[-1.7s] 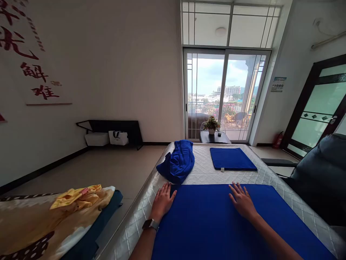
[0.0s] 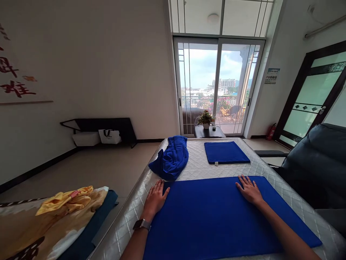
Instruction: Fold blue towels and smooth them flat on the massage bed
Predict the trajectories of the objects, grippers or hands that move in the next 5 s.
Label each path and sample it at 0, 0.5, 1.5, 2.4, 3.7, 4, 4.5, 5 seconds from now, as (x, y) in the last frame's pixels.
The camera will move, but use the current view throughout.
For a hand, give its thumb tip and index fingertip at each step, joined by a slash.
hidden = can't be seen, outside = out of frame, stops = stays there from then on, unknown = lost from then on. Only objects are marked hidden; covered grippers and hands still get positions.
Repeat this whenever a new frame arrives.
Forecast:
right hand: (237, 184)/(239, 176) (248, 182)/(250, 175) (251, 180)/(252, 172) (164, 206)/(174, 192) (204, 199)/(209, 187) unknown

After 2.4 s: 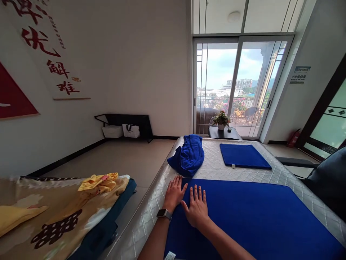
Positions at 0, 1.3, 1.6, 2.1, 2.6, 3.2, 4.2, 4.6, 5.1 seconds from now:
right hand: (183, 199)/(191, 188) (222, 199)/(226, 188) unknown

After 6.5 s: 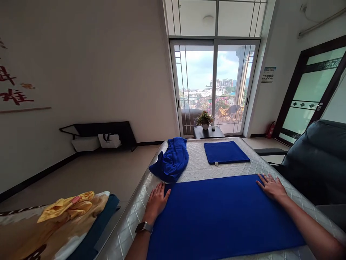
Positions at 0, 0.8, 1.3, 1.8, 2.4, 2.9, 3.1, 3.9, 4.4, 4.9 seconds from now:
right hand: (258, 182)/(259, 175) (166, 231)/(175, 206) (175, 225)/(183, 205) (192, 219)/(198, 201) (218, 209)/(223, 194) (247, 203)/(251, 190) (256, 202)/(261, 190) (275, 202)/(279, 191) (191, 230)/(198, 209) (161, 241)/(173, 215)

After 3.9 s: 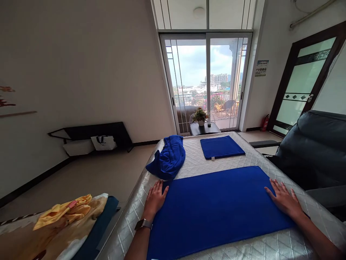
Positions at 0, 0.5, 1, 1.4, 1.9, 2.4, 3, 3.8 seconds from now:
right hand: (268, 191)/(272, 181) (189, 224)/(195, 203) (160, 236)/(171, 211) (177, 228)/(185, 207) (209, 215)/(215, 200) (246, 207)/(250, 193) (276, 204)/(278, 191) (257, 169)/(258, 166)

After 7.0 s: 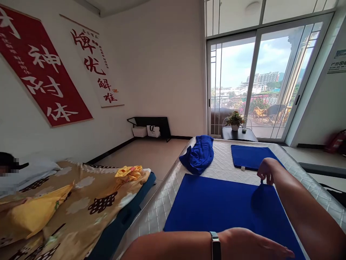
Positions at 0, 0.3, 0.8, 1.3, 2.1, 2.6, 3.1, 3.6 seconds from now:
blue towel: (230, 211) (225, 210) (204, 211) (201, 212) (201, 212) (194, 198) (254, 206) (274, 204)
left hand: (243, 229)/(253, 240) (210, 238)/(222, 215) (176, 245)/(184, 235) (164, 240)/(164, 239) (161, 227)/(166, 217) (159, 194)/(161, 188) (219, 171)/(211, 166) (257, 189)/(256, 186)
right hand: (261, 176)/(260, 173) (224, 169)/(226, 170) (187, 169)/(189, 169) (181, 177)/(183, 175) (181, 173)/(183, 170) (227, 158)/(224, 155) (332, 178)/(321, 169) outside

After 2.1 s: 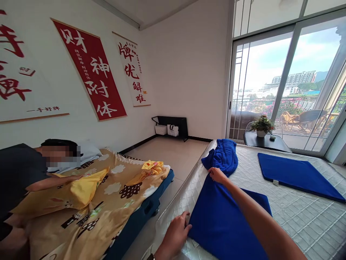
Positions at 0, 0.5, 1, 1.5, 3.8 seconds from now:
blue towel: (224, 220) (232, 209) outside outside outside
left hand: (188, 226)/(192, 217) (199, 195)/(198, 188) (280, 184)/(261, 176) (343, 218)/(338, 213) (244, 207)/(238, 199)
right hand: (206, 174)/(207, 172) (270, 168)/(262, 163) outside outside unknown

